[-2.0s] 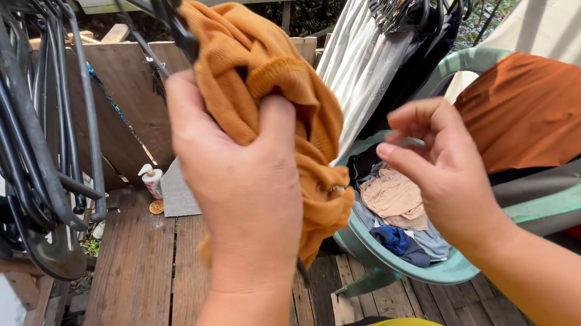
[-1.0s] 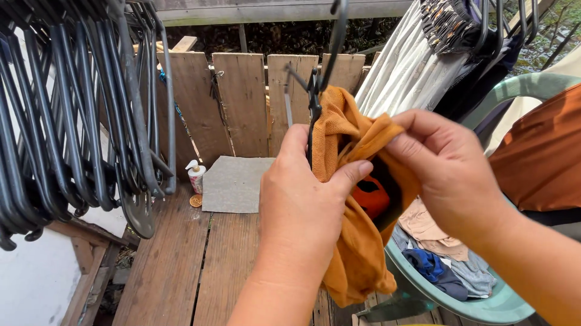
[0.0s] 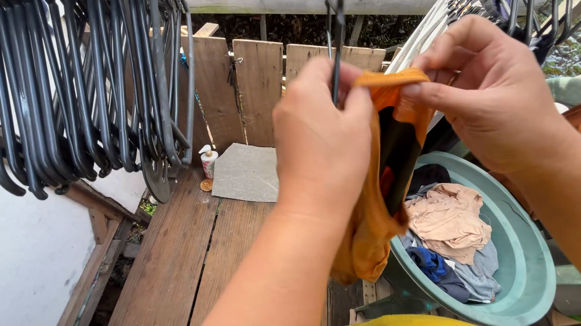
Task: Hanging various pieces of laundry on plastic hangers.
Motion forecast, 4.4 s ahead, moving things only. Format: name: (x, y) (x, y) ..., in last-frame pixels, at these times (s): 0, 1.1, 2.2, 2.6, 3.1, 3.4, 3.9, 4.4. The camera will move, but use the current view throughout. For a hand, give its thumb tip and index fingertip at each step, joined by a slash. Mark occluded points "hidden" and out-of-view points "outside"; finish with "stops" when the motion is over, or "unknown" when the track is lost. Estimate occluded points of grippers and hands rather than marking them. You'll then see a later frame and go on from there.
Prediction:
orange T-shirt: (381, 177) (306, 131) (359, 150) (364, 149) (354, 127) (366, 163) (358, 155) (359, 147)
black plastic hanger: (336, 77) (277, 91) (261, 111) (305, 130) (352, 128) (319, 143) (324, 149) (349, 147)
left hand: (364, 83)/(357, 88) outside/(299, 16) (286, 137)/(274, 141) (347, 179)/(310, 183) (345, 170)/(338, 174) (314, 179)/(314, 181) (310, 185)/(316, 183) (336, 179)/(342, 183)
right hand: (419, 88)/(427, 68) (333, 124)/(309, 126) (421, 133)/(410, 80) (418, 124)/(395, 98) (370, 119)/(370, 108) (381, 117)/(362, 98) (376, 112)/(363, 97) (383, 111)/(364, 95)

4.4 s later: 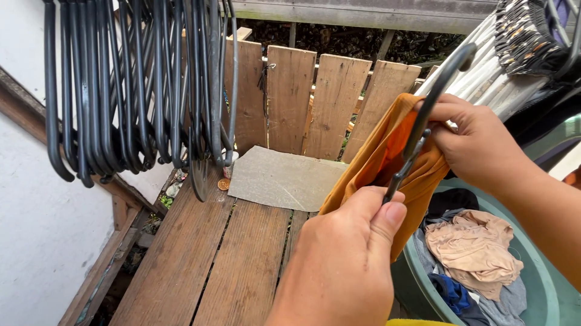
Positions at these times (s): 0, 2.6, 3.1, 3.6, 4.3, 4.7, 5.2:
orange T-shirt: (399, 163) (365, 101) (341, 77) (320, 98) (326, 161) (410, 206) (391, 201)
black plastic hanger: (406, 168) hidden outside (415, 23) (366, 100) (373, 91) (389, 96)
right hand: (430, 129)/(410, 109) (512, 65)/(466, 92) outside/(505, 7) (413, 237)/(406, 146) (423, 201)/(409, 131) (463, 168)/(427, 137) (489, 144)/(449, 132)

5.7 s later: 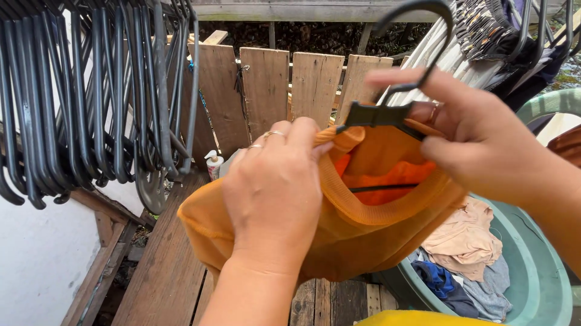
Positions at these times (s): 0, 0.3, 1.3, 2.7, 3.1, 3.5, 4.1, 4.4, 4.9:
orange T-shirt: (359, 222) (328, 193) (326, 205) (350, 213) (360, 219) (348, 177) (350, 79) (300, 76) (287, 75)
black plastic hanger: (379, 116) (300, 70) (332, 90) (362, 89) (339, 102) (365, 97) (374, 6) outside outside
left hand: (322, 141)/(306, 143) (259, 115)/(243, 121) (277, 116)/(278, 115) (270, 116)/(255, 126) (281, 156)/(225, 135) (357, 146)/(378, 178) (407, 112)/(365, 60) (404, 30)/outside outside
right hand: (434, 142)/(381, 91) (468, 78)/(440, 59) (426, 109)/(413, 111) (440, 156)/(442, 164) (428, 150)/(414, 169) (390, 194)/(361, 166) (405, 190)/(375, 97) (410, 94)/(371, 23) (400, 27)/(353, 6)

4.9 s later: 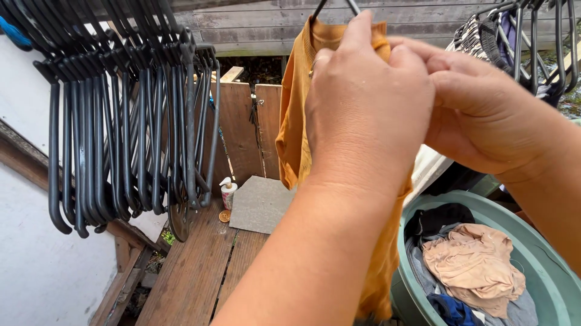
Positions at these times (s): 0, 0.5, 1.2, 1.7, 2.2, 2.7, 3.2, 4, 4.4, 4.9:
orange T-shirt: (304, 122) (331, 127) (329, 126) (400, 107) (434, 106) (429, 101) (456, 80) (443, 134) (417, 136) (417, 136)
black plastic hanger: (334, 5) (333, 29) (375, 25) (467, 19) (515, 26) (497, 41) (530, 24) hidden hidden hidden
dark gray plastic hanger: hidden hidden hidden hidden hidden hidden hidden (206, 124) (206, 124) (205, 87)
left hand: (396, 49)/(358, 15) (377, 89)/(338, 63) (400, 111)/(375, 91) (469, 101)/(447, 76) (527, 79)/(501, 72) (505, 109)/(488, 67) (521, 78)/(516, 56) (384, 252)/(380, 251) (303, 282)/(302, 286) (174, 166)/(176, 157)
right hand: (405, 89)/(364, 65) (380, 118)/(348, 98) (398, 148)/(383, 101) (465, 128)/(459, 88) (526, 107)/(519, 77) (497, 125)/(494, 93) (507, 115)/(503, 83) (381, 282)/(357, 223) outside/(265, 272) (198, 213)/(184, 162)

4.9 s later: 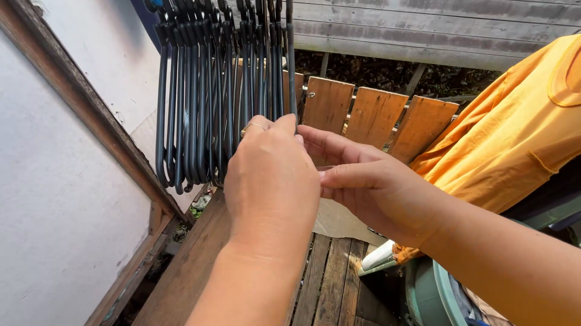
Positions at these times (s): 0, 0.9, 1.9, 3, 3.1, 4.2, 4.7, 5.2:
dark gray plastic hanger: (291, 68) (367, 105) (405, 237) (442, 264) (439, 261) (370, 191) (351, 132) (367, 131)
beige T-shirt: (486, 310) (486, 310) (486, 310) (572, 232) outside (526, 216) (465, 235) (439, 229)
left hand: (293, 132)/(289, 124) (364, 156)/(352, 156) (437, 252)/(436, 249) (473, 277)/(467, 274) (476, 265)/(466, 268) (416, 140)/(431, 156) (414, 163)/(367, 161) (433, 184)/(371, 146)
right hand: (320, 174)/(291, 131) (352, 204)/(352, 169) (461, 269)/(451, 271) (516, 285)/(507, 278) (507, 276)/(496, 268) (473, 214)/(452, 195) (472, 181)/(446, 162) (471, 165)/(437, 152)

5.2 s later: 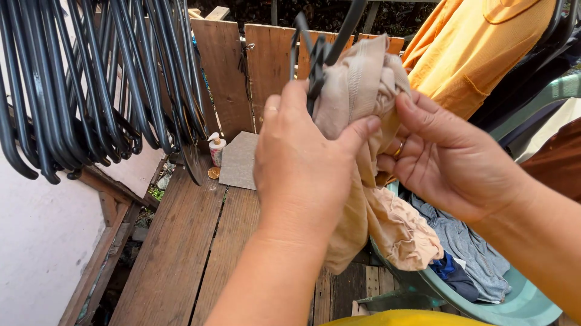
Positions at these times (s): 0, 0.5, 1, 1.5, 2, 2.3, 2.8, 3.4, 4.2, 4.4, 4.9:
dark gray plastic hanger: (316, 81) (266, 56) (287, 72) (335, 165) (288, 139) (261, 104) (274, 97) (264, 107) (339, 185) (363, 180) (341, 175)
beige T-shirt: (368, 158) (358, 123) (368, 143) (398, 124) (369, 148) (353, 165) (348, 182) (336, 198) (388, 179) (395, 174) (384, 185)
left hand: (375, 121)/(310, 90) (269, 86)/(268, 78) (290, 109)/(280, 108) (352, 189)/(321, 180) (301, 163)/(292, 157) (278, 125)/(269, 121) (286, 125)/(282, 120) (279, 136)/(275, 119) (340, 215)/(342, 204) (371, 204)/(358, 207) (343, 200)/(341, 192)
right hand: (412, 95)/(379, 87) (456, 35)/(430, 32) (418, 99)/(427, 39) (422, 102)/(432, 13) (437, 124)/(453, 66) (413, 137)/(433, 106) (435, 132)/(424, 109) (393, 182)/(385, 181) (420, 150)/(413, 144) (420, 159)/(402, 136) (411, 146)/(400, 150)

